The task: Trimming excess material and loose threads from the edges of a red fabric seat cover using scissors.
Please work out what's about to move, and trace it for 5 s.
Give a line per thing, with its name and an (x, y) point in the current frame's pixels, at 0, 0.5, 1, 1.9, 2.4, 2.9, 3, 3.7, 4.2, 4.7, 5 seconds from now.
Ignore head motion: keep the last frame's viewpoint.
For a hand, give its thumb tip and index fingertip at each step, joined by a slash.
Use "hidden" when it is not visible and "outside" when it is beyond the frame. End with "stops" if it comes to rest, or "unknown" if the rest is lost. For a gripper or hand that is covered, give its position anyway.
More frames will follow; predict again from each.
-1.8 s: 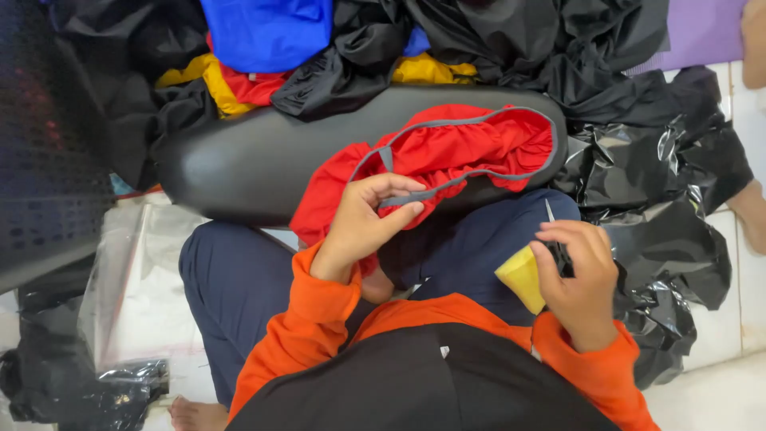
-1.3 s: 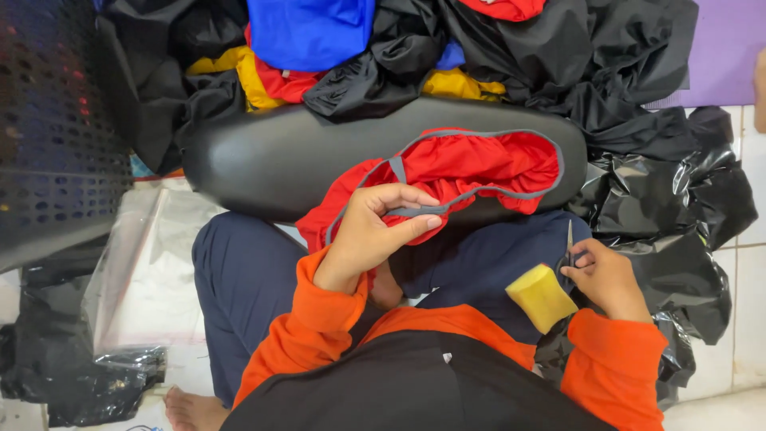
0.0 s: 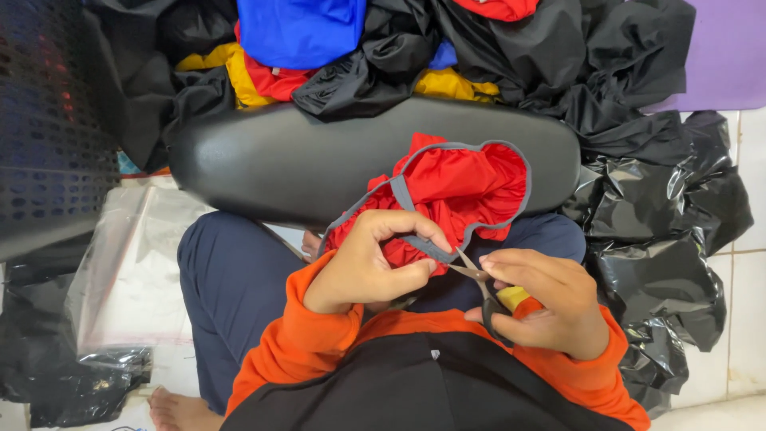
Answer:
black-handled scissors: (481, 279) (480, 274) (481, 268) (484, 260) (498, 272) (482, 267) stops
left hand: (423, 268)/(442, 253) (434, 272)/(443, 247) (433, 269)/(445, 247) (440, 262)/(451, 238) (444, 262)/(452, 238) (444, 261)/(453, 238) (444, 260)/(453, 236) (450, 274)/(455, 248) stops
right hand: (473, 310)/(487, 268) (476, 291)/(481, 261) (481, 278)/(486, 257) (495, 269)/(489, 250) (482, 274)/(499, 255) (466, 275)/(489, 255) (471, 274)/(492, 255) (506, 285)/(502, 261) (506, 281)/(499, 258) (507, 275)/(497, 258) (504, 274)/(497, 256)

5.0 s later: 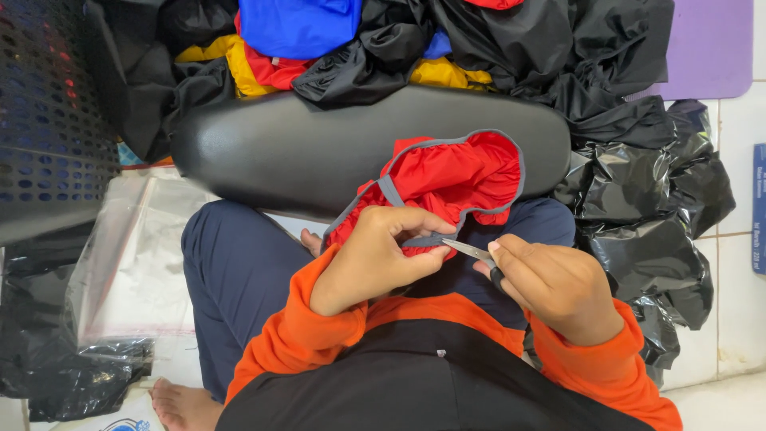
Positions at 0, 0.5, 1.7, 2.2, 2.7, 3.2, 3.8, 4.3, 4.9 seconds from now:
red fabric seat cover: (437, 183) (434, 182) (431, 194) (430, 189) (427, 218) (432, 215) (424, 216) (424, 232) (441, 239)
black-handled scissors: (482, 255) (472, 255) (457, 242) (449, 253) (449, 279) (466, 267) (454, 256) (468, 276) (484, 269)
black motorcycle seat: (370, 150) (370, 150) (370, 150) (370, 150) (377, 139) (373, 150) (368, 157) (357, 156) (361, 170)
left hand: (442, 255)/(449, 230) (442, 258)/(451, 232) (420, 254)/(422, 228) (422, 258)/(424, 237) (367, 111)/(352, 80) (366, 130)/(352, 91) (360, 140)/(343, 101) (353, 133)/(336, 98) (362, 157)/(362, 140)
right hand: (499, 258)/(492, 241) (490, 257)/(483, 239) (444, 247)/(455, 233) (432, 244)/(439, 238) (433, 267)/(445, 267) (457, 257)/(465, 258) (443, 250)/(452, 245) (453, 270)/(463, 267) (474, 264)/(486, 261)

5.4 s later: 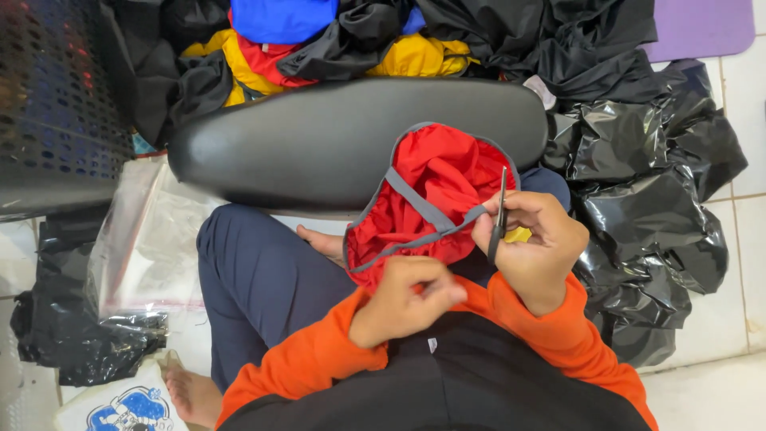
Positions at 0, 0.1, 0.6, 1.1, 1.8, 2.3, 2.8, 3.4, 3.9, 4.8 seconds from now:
red fabric seat cover: (429, 198) (429, 197) (424, 188) (409, 185) (403, 182) (401, 188) (405, 188) (408, 191) (409, 191) (415, 194)
black-handled scissors: (500, 215) (494, 218) (483, 241) (480, 236) (496, 241) (478, 248) (470, 263) (480, 261) (497, 264) (471, 254)
left hand: (468, 294)/(446, 300) (435, 243)/(466, 255) (413, 216)/(413, 209) (423, 213)/(412, 192) (443, 219)/(429, 212) (445, 233)/(432, 223) (452, 253)/(435, 240) (457, 255)/(444, 242) (447, 250)/(441, 235) (441, 235)/(430, 210)
right hand: (479, 212)/(502, 207) (475, 217)/(497, 208) (466, 241)/(482, 234) (462, 244)/(476, 229) (461, 255)/(483, 228) (461, 250)/(482, 238) (456, 277)/(477, 257) (469, 263)/(482, 253) (460, 288)/(498, 253) (447, 262)/(471, 245)

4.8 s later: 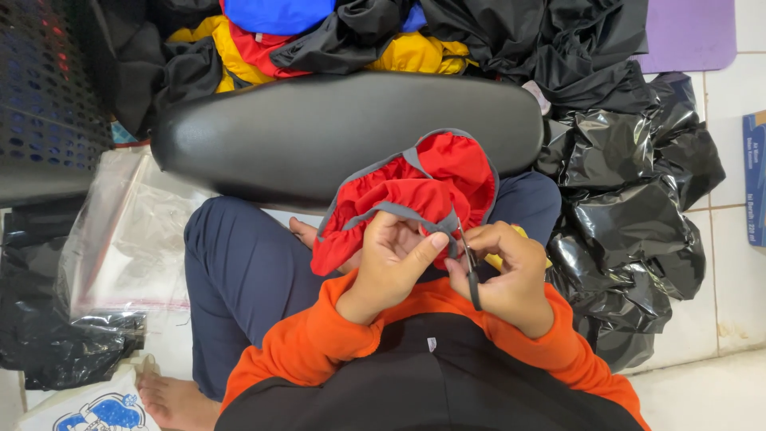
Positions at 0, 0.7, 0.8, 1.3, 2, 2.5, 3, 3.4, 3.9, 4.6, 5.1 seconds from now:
red fabric seat cover: (413, 195) (405, 187) (405, 187) (413, 192) (412, 202) (391, 201) (429, 231) (430, 216) (426, 215) (413, 219) (406, 222)
black-handled scissors: (468, 257) (466, 253) (465, 252) (491, 242) (476, 254) (501, 221) (495, 256) (486, 262) (512, 225) (518, 305) (496, 308)
left hand: (440, 239)/(429, 213) (411, 208)/(399, 198) (414, 209)/(402, 197) (424, 210)/(398, 185) (411, 214)/(351, 163) (471, 272)/(419, 161) (442, 232)/(422, 167) (414, 202)/(398, 157) (433, 270)/(400, 212) (456, 269)/(452, 233) (455, 300)/(451, 247)
right hand: (443, 265)/(468, 249) (449, 271)/(461, 247) (444, 270)/(458, 244) (465, 268)/(473, 232) (458, 271)/(458, 243) (473, 248)/(478, 214) (472, 272)/(471, 241) (465, 282)/(461, 248) (502, 259)/(481, 201) (556, 370)/(502, 312) (533, 363)/(480, 323)

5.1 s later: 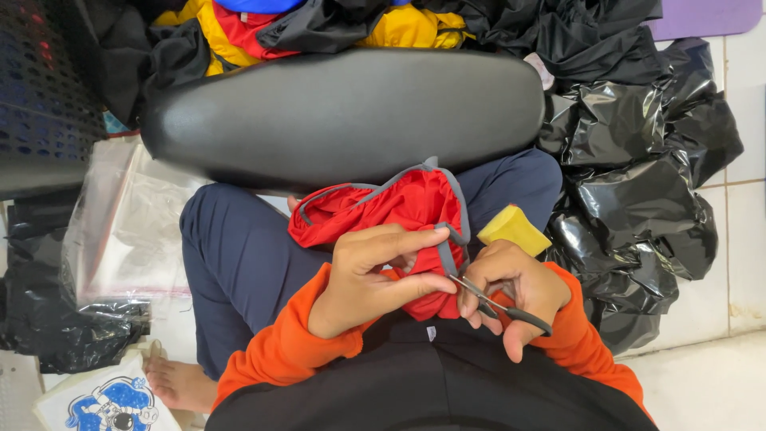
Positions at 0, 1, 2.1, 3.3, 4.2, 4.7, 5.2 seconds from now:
red fabric seat cover: (395, 213) (393, 212) (410, 214) (416, 234) (401, 228) (410, 245) (641, 256)
black-handled scissors: (488, 300) (491, 288) (545, 264) (504, 243) (500, 225) (559, 238) outside
left hand: (447, 293)/(441, 240) (443, 289)/(440, 230) (414, 232)/(416, 201) (411, 227)/(416, 197) (370, 222)/(376, 178) (116, 296)/(145, 247) outside
right hand: (524, 358)/(473, 316) (523, 351)/(478, 297) (496, 277)/(513, 269) (469, 254)/(486, 244) (459, 255)/(478, 233) (507, 283)/(542, 257) (694, 201)/outside

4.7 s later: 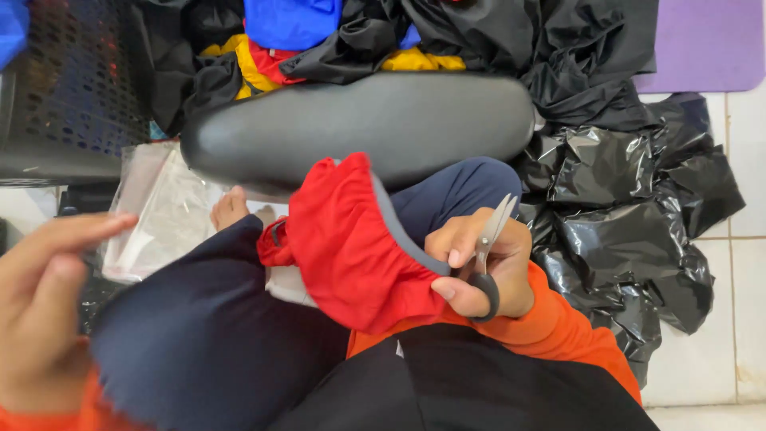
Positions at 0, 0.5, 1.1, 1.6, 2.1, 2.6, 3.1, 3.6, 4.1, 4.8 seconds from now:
red fabric seat cover: (357, 245) (513, 250) (381, 167) (413, 172) (473, 163) (366, 211) (333, 213) (337, 219) (334, 227) (351, 223)
black-handled scissors: (483, 249) outside (521, 132) (618, 128) (654, 245) (518, 199) (524, 211) (413, 270) (401, 237) (447, 269)
left hand: (119, 270)/(150, 235) (1, 223)/(46, 223) (264, 237)/(281, 252) (286, 219)/(301, 113) (297, 235)/(279, 224) (308, 188)/(293, 164) (361, 256)/(359, 248) (358, 254)/(362, 240) (359, 269)/(364, 268) (354, 259)/(363, 251)
right hand: (441, 288)/(465, 263) (552, 208)/(591, 179) (466, 160)/(496, 136) (531, 185)/(564, 143) (588, 167)/(667, 144) (495, 189)/(507, 191) (492, 209)/(513, 204) (406, 290)/(414, 267) (401, 231)/(403, 225) (427, 255)/(444, 252)

